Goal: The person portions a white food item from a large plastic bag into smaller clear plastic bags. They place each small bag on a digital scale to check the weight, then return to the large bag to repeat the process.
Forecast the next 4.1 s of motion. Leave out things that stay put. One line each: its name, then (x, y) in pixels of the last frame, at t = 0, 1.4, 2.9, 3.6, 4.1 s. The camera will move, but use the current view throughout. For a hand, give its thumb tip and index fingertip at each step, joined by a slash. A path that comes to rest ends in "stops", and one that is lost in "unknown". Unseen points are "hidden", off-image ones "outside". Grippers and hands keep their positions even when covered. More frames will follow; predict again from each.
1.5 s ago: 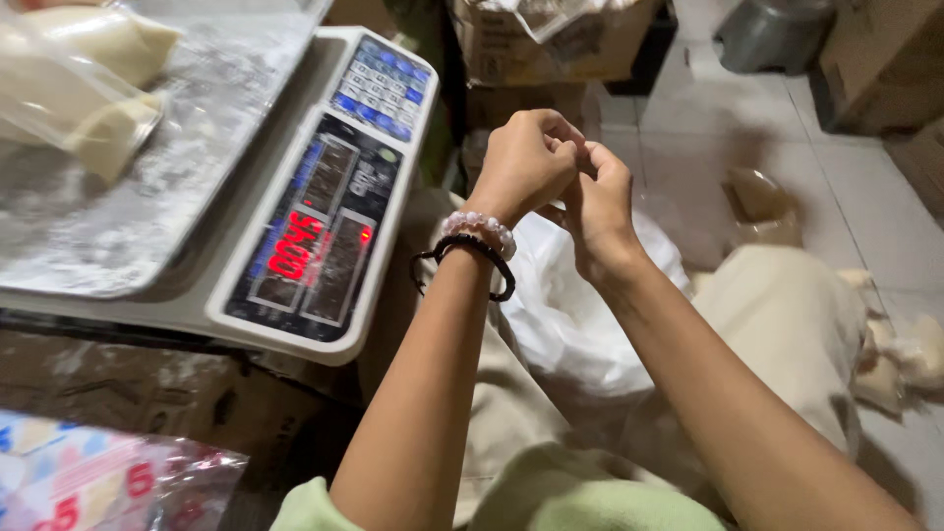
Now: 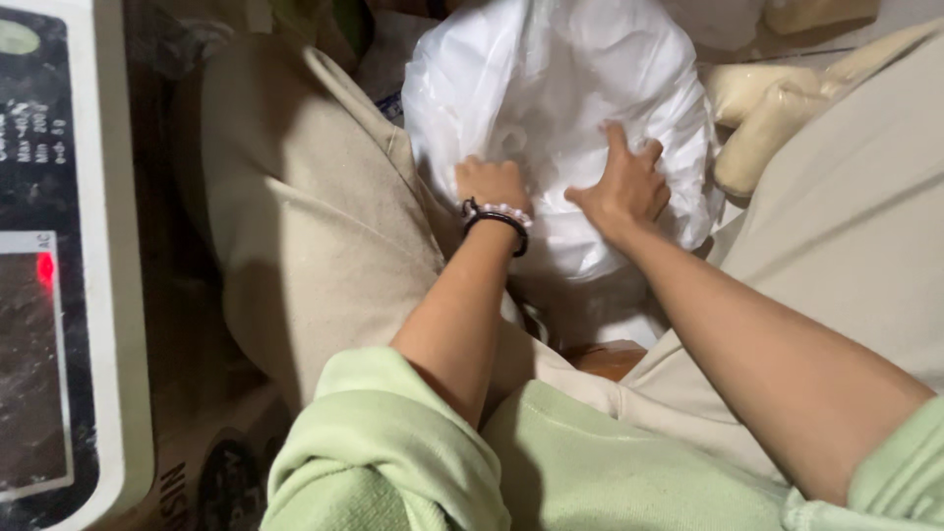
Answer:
large white plastic bag: (558, 130) (552, 153) (559, 148) stops
left hand: (520, 188)/(507, 180) (498, 214)/(492, 149) (492, 175)/(495, 135) (494, 171)/(465, 144) (509, 155)/(482, 147)
right hand: (569, 198)/(604, 124) (575, 183)/(633, 121) (576, 193)/(602, 147) (600, 167)/(631, 139) (634, 154)/(670, 130)

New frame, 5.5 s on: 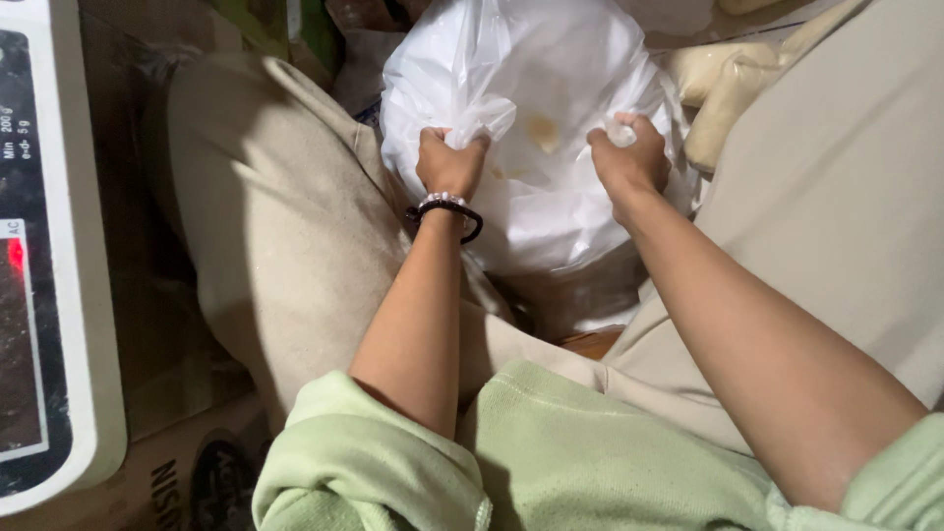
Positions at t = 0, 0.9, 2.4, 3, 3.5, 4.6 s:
large white plastic bag: (531, 130) (518, 102) (526, 113) (527, 109) (527, 111) (518, 107)
left hand: (486, 138)/(448, 135) (466, 151)/(436, 127) (481, 143)/(439, 137) (456, 155)/(441, 142) (463, 135)/(437, 136) (440, 127)/(439, 128)
right hand: (597, 139)/(619, 124) (501, 145)/(503, 137) (504, 131)/(505, 131) (505, 145)/(509, 143) (508, 140)/(504, 134) (494, 120)/(494, 138)

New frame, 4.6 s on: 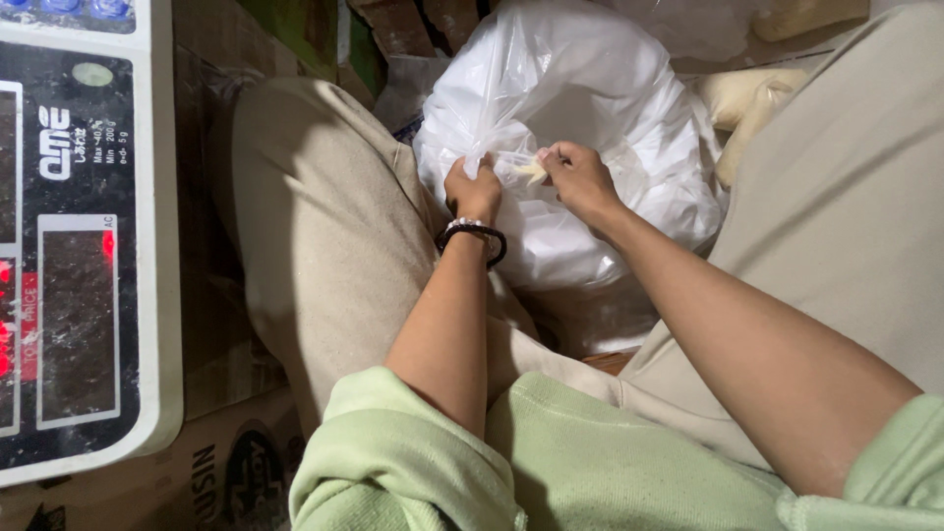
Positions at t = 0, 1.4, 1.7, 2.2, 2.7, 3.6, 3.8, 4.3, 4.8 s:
left hand: (488, 156)/(486, 156) (515, 174)/(513, 166) (521, 150)/(513, 158) (504, 142)/(501, 159) (502, 137)/(500, 154) (503, 170)/(500, 162) (495, 169)/(499, 157) (496, 143)/(498, 158) (473, 147)/(477, 176)
right hand: (541, 153)/(539, 170) (542, 157)/(541, 175) (545, 152)/(540, 170) (532, 151)/(533, 178) (545, 155)/(539, 163) (519, 175)/(518, 144) (514, 182)/(513, 154) (514, 188)/(531, 164) (527, 206)/(535, 208)

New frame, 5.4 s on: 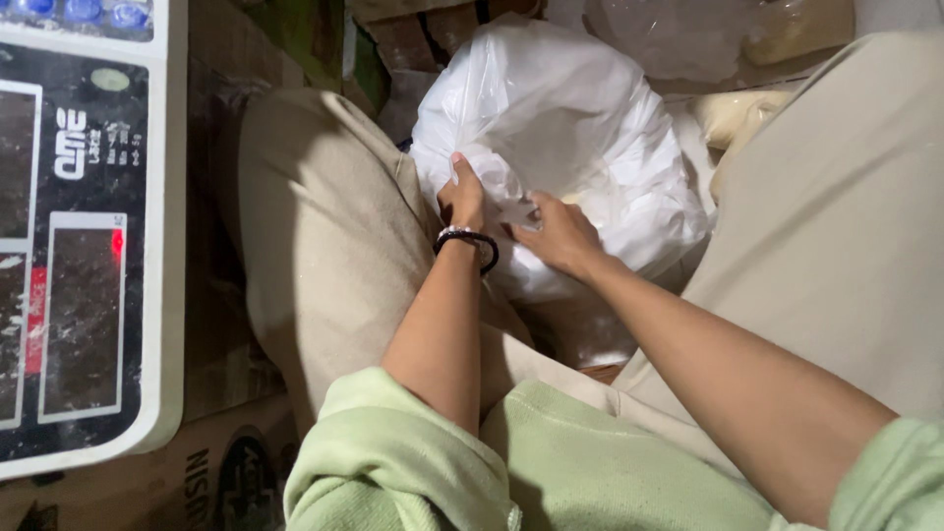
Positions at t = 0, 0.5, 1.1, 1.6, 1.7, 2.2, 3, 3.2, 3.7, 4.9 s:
left hand: (458, 153)/(468, 175) (510, 165)/(498, 164) (492, 176)/(490, 172) (475, 171)/(476, 169) (475, 163)/(479, 170) (474, 151)/(479, 180) (483, 171)/(446, 181) (469, 163)/(461, 170) (505, 190)/(509, 148) (557, 185)/(540, 134)
right hand: (508, 229)/(527, 194) (518, 186)/(528, 182) (519, 216)/(521, 208) (516, 208)/(532, 204) (515, 214)/(531, 200) (508, 202)/(523, 179) (554, 196)/(567, 189) (566, 216)/(579, 208) (625, 181)/(639, 179) (601, 188)/(614, 180)

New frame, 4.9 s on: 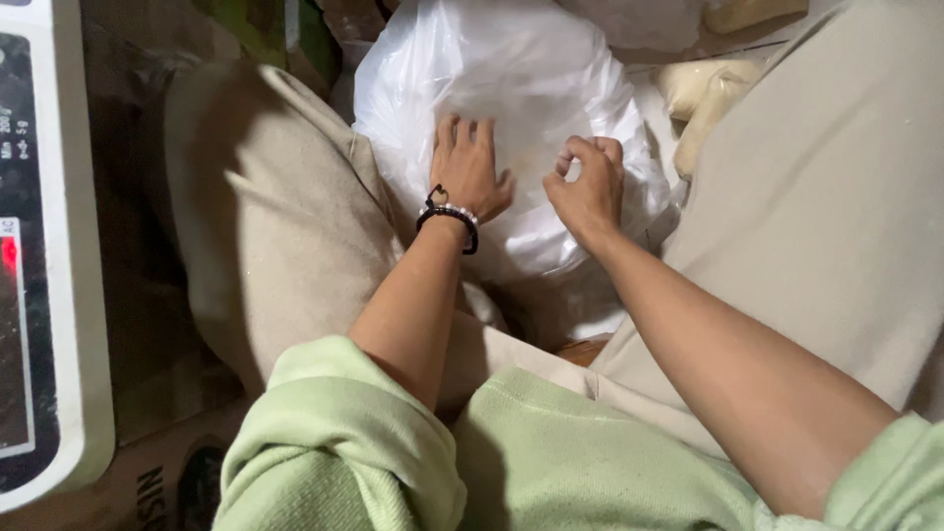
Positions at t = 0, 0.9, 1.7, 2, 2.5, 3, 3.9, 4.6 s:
large white plastic bag: (510, 136) (497, 142) (492, 151) stops
clear plastic funnel: hidden (503, 149) (489, 130) (488, 134) (489, 133) (490, 127) (516, 121) (515, 126)
left hand: (506, 177)/(486, 123) (443, 151)/(441, 153) (432, 124)/(431, 126) (440, 132)/(435, 135) (441, 131)/(437, 128) (431, 124)/(441, 131) (487, 187)/(491, 157) (475, 189)/(479, 157)
right hand: (552, 180)/(564, 170) (557, 180)/(560, 138) (529, 177)/(542, 188) (539, 165)/(545, 175) (559, 130)/(564, 125) (537, 117)/(552, 103) (566, 108)/(578, 97) (568, 113)/(578, 101)

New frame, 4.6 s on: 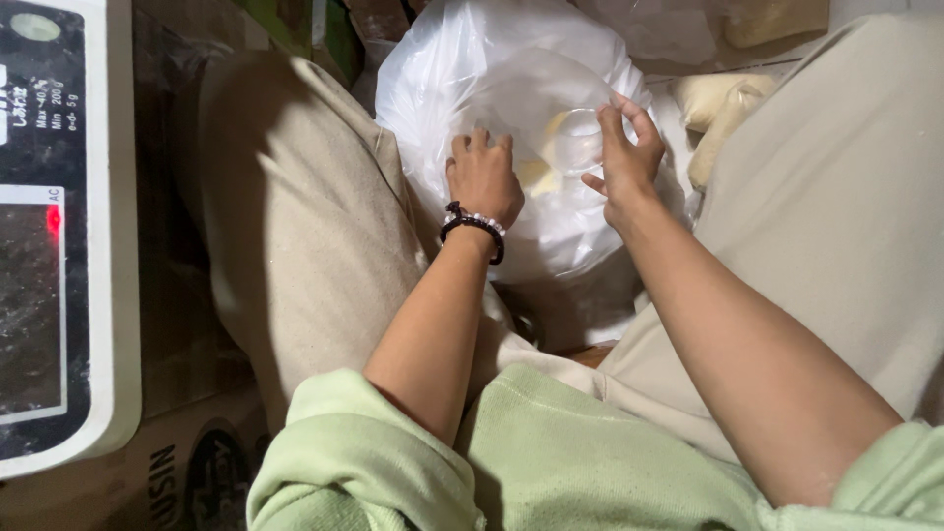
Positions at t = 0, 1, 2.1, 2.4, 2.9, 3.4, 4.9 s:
clear plastic funnel: (546, 118) (549, 136) (544, 140) stops
left hand: (499, 177)/(506, 146) (486, 177)/(491, 118) (518, 188)/(504, 163) (533, 203)/(517, 175) (498, 172)/(503, 163) (498, 177)/(500, 154) (522, 196)/(497, 125)
right hand: (600, 110)/(609, 100) (612, 121)/(617, 109) (612, 125)/(620, 114) (608, 129)/(619, 119) (609, 127)/(616, 116) (617, 131)/(622, 115) (608, 132)/(613, 115)

